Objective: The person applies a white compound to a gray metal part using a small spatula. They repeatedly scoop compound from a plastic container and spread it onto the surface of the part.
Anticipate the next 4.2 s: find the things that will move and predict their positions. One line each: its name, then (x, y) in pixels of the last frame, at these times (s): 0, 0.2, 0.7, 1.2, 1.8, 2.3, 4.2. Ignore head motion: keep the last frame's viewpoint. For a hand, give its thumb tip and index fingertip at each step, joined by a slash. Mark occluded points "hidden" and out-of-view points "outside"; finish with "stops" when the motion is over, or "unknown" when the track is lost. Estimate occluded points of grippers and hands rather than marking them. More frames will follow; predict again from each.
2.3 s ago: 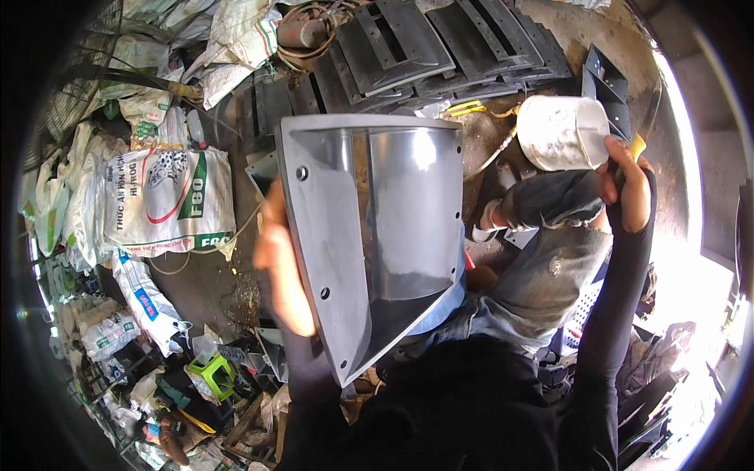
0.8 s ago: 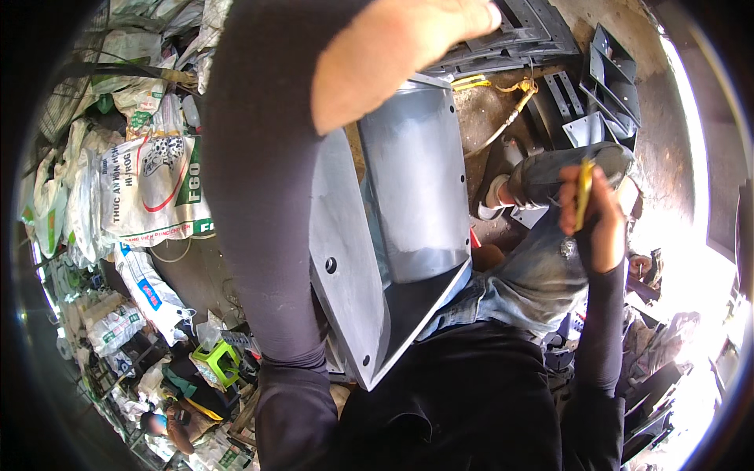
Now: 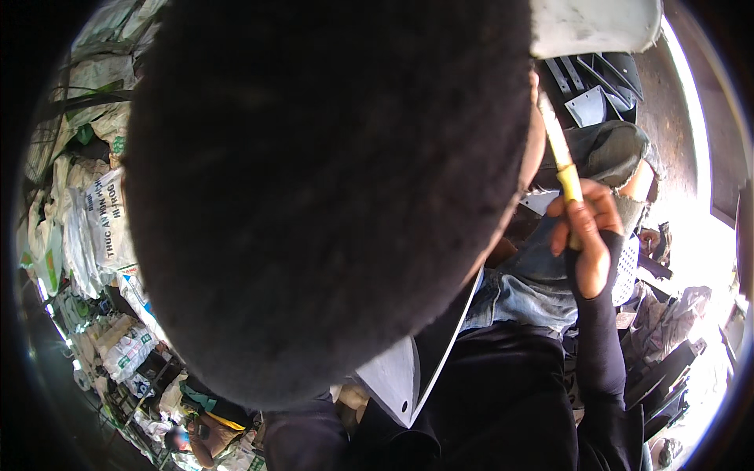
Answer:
white plastic container: (593, 26) (596, 27) hidden (700, 101) (705, 97) (687, 87) outside
yellow-handled spatula knife: (565, 171) (647, 169) (710, 279) (713, 342) (706, 334) (704, 305) (684, 260)
left hand: (394, 182)/(359, 88) (415, 155)/(403, 37) unknown
right hand: (578, 202)/(570, 188) (652, 202)/(644, 175) unknown

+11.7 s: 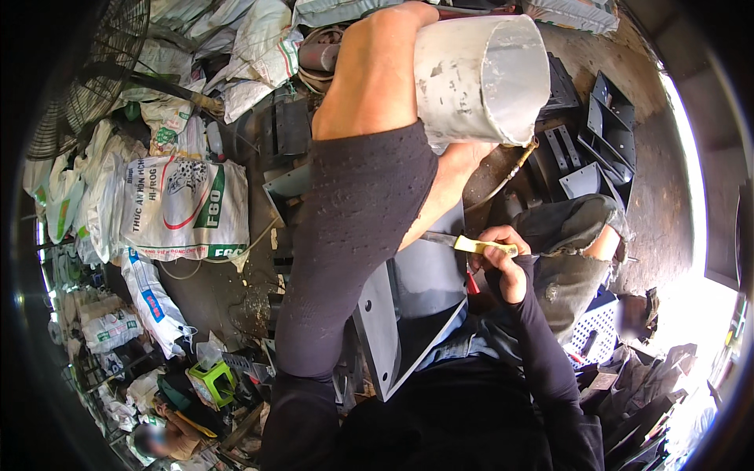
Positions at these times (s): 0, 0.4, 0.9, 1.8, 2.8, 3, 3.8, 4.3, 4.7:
white plastic container: hidden (479, 74) (477, 73) (473, 71) (475, 71) (475, 71) (361, 63) (282, 81) (297, 87)
yellow-handled spatula knife: (464, 244) (463, 238) (465, 238) (468, 239) (468, 238) (464, 241) (508, 250) (474, 272) (510, 187)
right hand: (491, 250)/(482, 247) (490, 243)/(482, 238) (493, 243)/(483, 238) (496, 242)/(486, 239) (495, 243)/(485, 238) (489, 248)/(481, 242) (541, 251)/(526, 247) (514, 266)/(496, 265) (508, 213)/(508, 204)

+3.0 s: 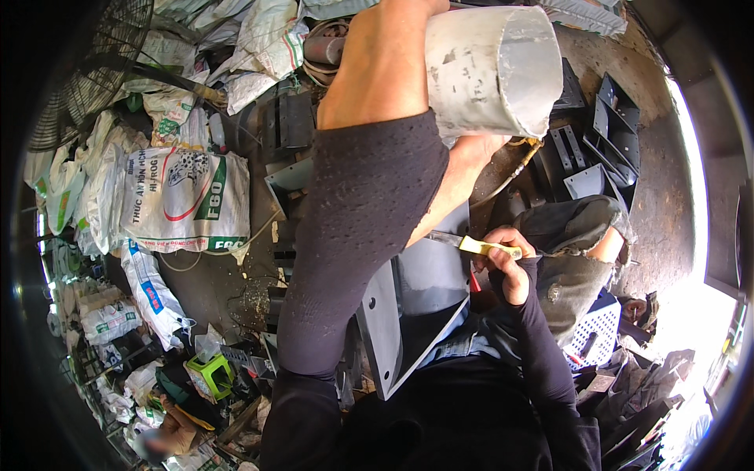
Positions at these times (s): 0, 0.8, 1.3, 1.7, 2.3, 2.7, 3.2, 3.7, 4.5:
white plastic container: (492, 74) (373, 60) (289, 76) (305, 84) (459, 159) (450, 158) (444, 156) (380, 116) (335, 95)
yellow-handled spatula knife: (469, 244) (513, 254) (478, 276) (517, 191) (589, 289) (564, 296) (549, 289) (542, 220) (493, 226)
left hand: (501, 106)/outside (409, 98)/(362, 26) (339, 100)/(299, 55) (347, 127)/(306, 71) (438, 165)/(438, 81) (427, 155)/(428, 83) (427, 155)/(421, 81) (376, 146)/(334, 60) (350, 141)/(319, 95)
right hand: (494, 252)/(486, 246) (546, 256)/(531, 252) (519, 271)/(501, 269) (514, 217)/(515, 208) (662, 329)/(628, 288) (640, 346)/(602, 286) (630, 322)/(590, 275) (600, 231)/(565, 217) (525, 235)/(508, 228)

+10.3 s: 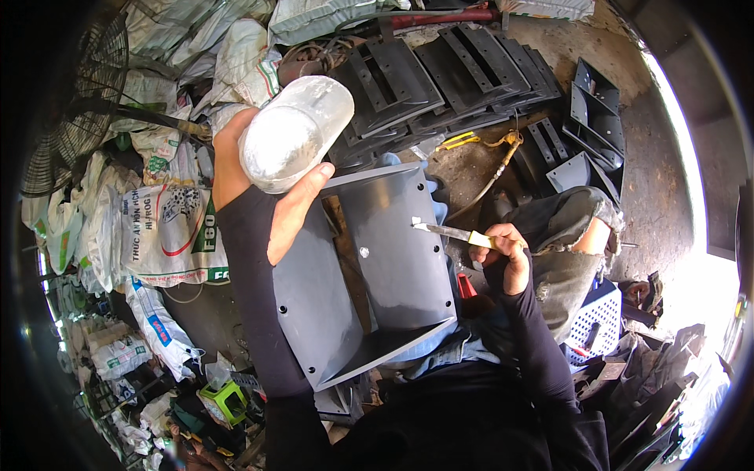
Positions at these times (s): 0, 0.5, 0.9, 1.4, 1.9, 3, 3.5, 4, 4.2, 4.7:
gray curved metal part: (358, 271) (358, 271) (358, 271) (358, 271) (358, 271) (358, 271) (360, 270) (363, 269) (359, 271) (371, 283)
white plastic container: (296, 133) (296, 133) (295, 133) (296, 134) (297, 133) (286, 126) (278, 126) (277, 126) (282, 124) (369, 132)
yellow-handled spatula knife: (472, 238) (470, 234) (471, 238) (471, 231) (471, 239) (537, 225) (474, 249) (492, 240) (475, 253) (465, 242)
left hand: (323, 168)/(264, 113) (322, 167)/(262, 112) (322, 168)/(263, 111) (323, 167)/(266, 111) (324, 167)/(264, 113) (319, 167)/(279, 110) (315, 164)/(274, 115) (320, 159)/(279, 110) (335, 149)/(311, 102) (422, 126)/(392, 57)
right hand: (502, 238)/(488, 234) (500, 236)/(486, 232) (500, 238)/(485, 234) (501, 236)/(487, 233) (499, 237)/(484, 235) (558, 253)/(547, 230) (438, 293)/(466, 266) (471, 265)/(486, 255) (439, 299)/(466, 272) (412, 290)/(458, 246)

